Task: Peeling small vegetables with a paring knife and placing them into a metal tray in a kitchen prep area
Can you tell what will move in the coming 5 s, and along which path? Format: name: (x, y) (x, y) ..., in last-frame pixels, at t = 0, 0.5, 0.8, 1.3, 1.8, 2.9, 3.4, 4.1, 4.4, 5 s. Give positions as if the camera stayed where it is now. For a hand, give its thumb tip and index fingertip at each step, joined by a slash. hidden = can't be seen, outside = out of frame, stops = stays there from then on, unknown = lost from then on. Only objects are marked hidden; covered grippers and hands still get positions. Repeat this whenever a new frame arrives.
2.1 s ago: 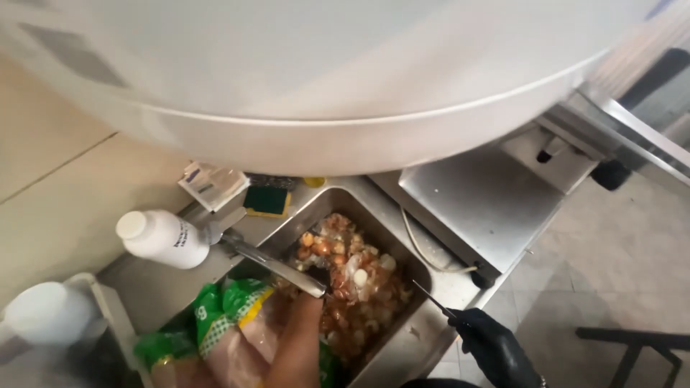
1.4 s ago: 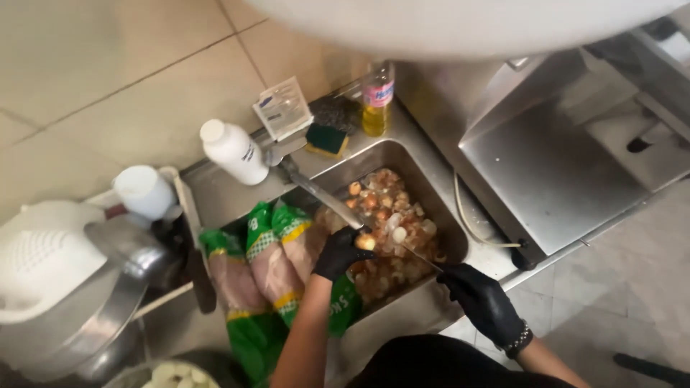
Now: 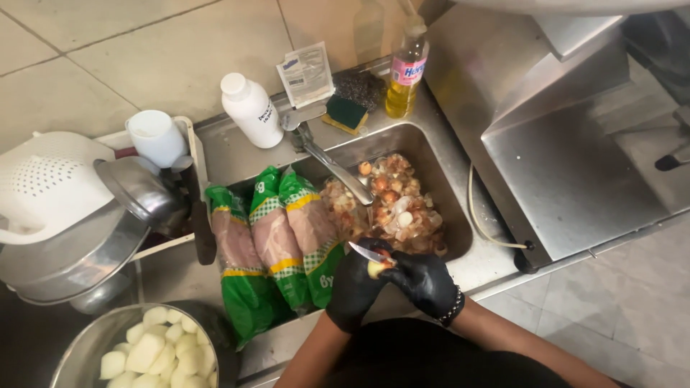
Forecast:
paring knife: (374, 257) (386, 236) (375, 252) (414, 226) (396, 236) (379, 247) (391, 230) (397, 224) (387, 227) (386, 232)
small onion: (378, 266) (385, 252) (376, 229) (368, 218) (374, 241) (388, 243) (385, 234) (374, 231) (384, 235) (386, 232)
left hand: (401, 264)/(387, 246) (392, 267)/(387, 238) (380, 244)/(365, 212) (378, 225)/(364, 205) (385, 259)/(371, 226) (394, 261)/(391, 234) (391, 242)/(386, 220) (365, 219)/(377, 224) (378, 219)/(378, 217) (382, 222)/(385, 220)
right hand: (380, 270)/(380, 258) (395, 250)/(408, 265) (384, 259)/(384, 257) (417, 242)/(422, 225) (399, 250)/(402, 235) (378, 254)/(392, 255) (404, 247)/(402, 247) (397, 243)/(415, 232) (382, 251)/(403, 244) (387, 257)/(396, 257)

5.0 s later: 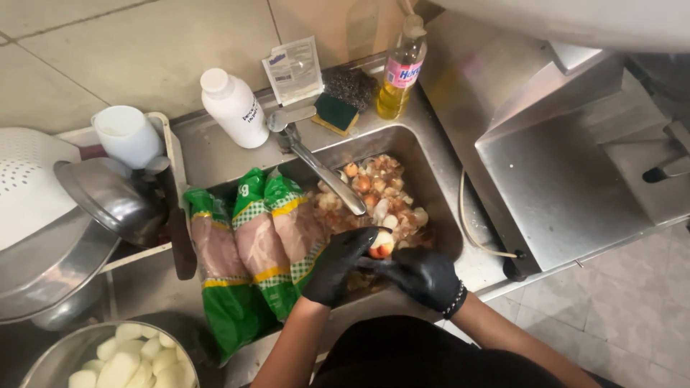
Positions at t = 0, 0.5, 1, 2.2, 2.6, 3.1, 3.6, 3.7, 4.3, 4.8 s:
paring knife: (382, 244) (381, 248) (384, 246) (386, 237) (381, 245) (387, 229) (382, 251) (387, 247) (410, 228) (376, 224)
small onion: (381, 244) (378, 257) (367, 242) (373, 244) (379, 237) (370, 243) (375, 237) (370, 236) (349, 220) (354, 238)
left hand: (378, 234)/(380, 230) (378, 242)/(380, 237) (358, 222)/(370, 228) (379, 254)/(383, 237) (367, 237)/(371, 233) (382, 257)/(380, 233) (375, 255)/(383, 232) (370, 251)/(379, 232) (364, 217)/(350, 211) (377, 246)/(352, 234)
right hand: (382, 271)/(391, 270) (385, 259)/(398, 264) (381, 267)/(396, 262) (383, 256)/(404, 251) (393, 256)/(389, 248) (381, 259)/(385, 228) (389, 258)/(384, 250) (381, 276)/(384, 265) (418, 251)/(423, 234) (379, 231)/(377, 222)

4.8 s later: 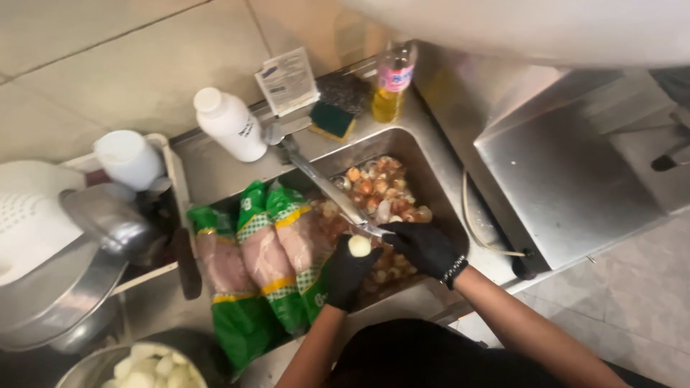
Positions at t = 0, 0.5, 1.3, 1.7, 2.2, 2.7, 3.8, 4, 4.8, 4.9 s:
paring knife: (379, 232) (368, 225) (405, 238) (403, 245) (421, 243) (410, 258) hidden hidden (389, 189) (390, 192)
small onion: (359, 246) (354, 243) (418, 262) (419, 264) (418, 256) (402, 260) (362, 236) (365, 239) (238, 335) (187, 381)
left hand: (383, 253)/(357, 241) (368, 243)/(345, 227) (423, 281)/(410, 247) (433, 278)/(414, 234) (430, 267)/(434, 240) (418, 266)/(408, 239) (376, 239)/(360, 220) (378, 246)/(361, 225) (240, 325)/(212, 312) (197, 383)/(160, 373)
right hand: (384, 238)/(381, 229) (370, 231)/(370, 220) (414, 274)/(416, 246) (406, 272)/(398, 257) (426, 256)/(432, 257) (417, 248)/(424, 267) (412, 201)/(417, 194) (385, 199)/(383, 184) (385, 189)/(374, 166) (393, 187)/(382, 161)

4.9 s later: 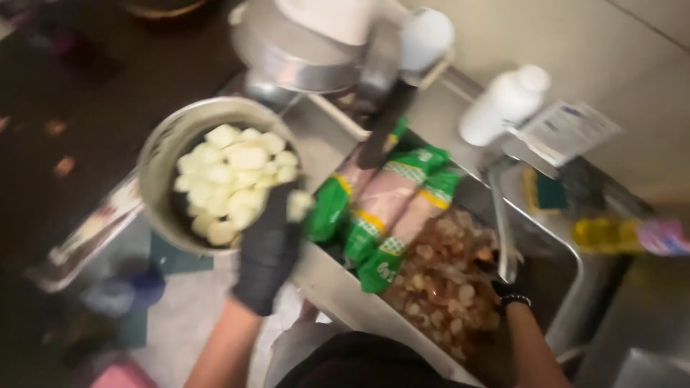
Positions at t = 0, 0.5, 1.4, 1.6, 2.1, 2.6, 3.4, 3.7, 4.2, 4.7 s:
paring knife: (487, 275) (498, 303) (477, 325) (474, 322) (470, 323) (477, 326) hidden hidden (482, 326) (479, 350)
small orange-skinned onion: hidden (470, 312) (489, 343) (505, 351) (523, 347) (524, 371) (463, 341) (442, 275) (455, 304) outside
left hand: (300, 214)/(295, 179) (397, 290)/(409, 243) (473, 359)/(492, 332) (473, 359)/(499, 332) (486, 358)/(518, 323) (488, 379)/(514, 341) (444, 343)/(457, 313) (436, 271)/(442, 264) (442, 306)/(454, 279) (465, 387)/(494, 360)
right hand: (490, 274)/(508, 251) (475, 313)/(471, 316) (444, 345)/(479, 350) (437, 344)/(477, 340) (448, 340)/(469, 330) (458, 338)/(467, 333) (449, 359)/(462, 361) (439, 357)/(454, 359) (455, 343)/(486, 329) (449, 378)/(477, 356)

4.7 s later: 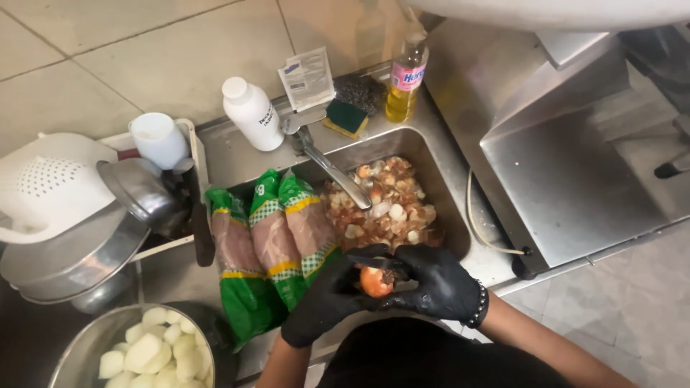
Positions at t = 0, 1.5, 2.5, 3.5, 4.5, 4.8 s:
paring knife: (383, 263) (389, 263) hidden (377, 267) (378, 275) (378, 234)
small orange-skinned onion: (376, 280) (387, 280) (352, 246) (366, 281) (338, 251) (359, 260)
left hand: (385, 299)/(384, 262) (396, 293)/(395, 255) (363, 257)/(352, 234) (370, 289)/(372, 255) (338, 259)/(337, 233) (358, 266)/(364, 242)
right hand: (384, 302)/(389, 266) (395, 298)/(390, 257) (398, 293)/(391, 284) (379, 297)/(384, 268) (393, 281)/(399, 269) (379, 279)/(386, 241)

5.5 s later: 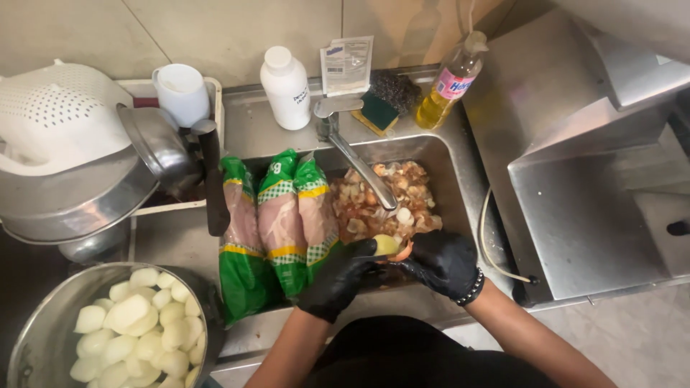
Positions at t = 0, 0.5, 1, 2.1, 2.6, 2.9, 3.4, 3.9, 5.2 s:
paring knife: (386, 259) (419, 239) (434, 231) (437, 229) (420, 243) (413, 247) (396, 264) (404, 261) (438, 200)
small orange-skinned onion: (387, 246) (352, 233) (386, 220) (396, 231) (422, 260) (420, 267) (413, 262) (399, 256) (380, 240)
left hand: (383, 233)/(387, 233) (347, 227)/(352, 226) (393, 219)/(384, 214) (405, 239)/(396, 216) (430, 276)/(425, 243) (431, 283)/(427, 250) (422, 278)/(423, 226) (420, 272)/(417, 246) (380, 251)/(377, 228)
right hand: (398, 263)/(405, 256) (425, 257)/(431, 236) (446, 250)/(443, 229) (453, 238)/(446, 228) (416, 279)/(426, 245) (410, 278)/(432, 256) (412, 279)/(411, 260) (430, 258)/(428, 269) (436, 217)/(442, 206)

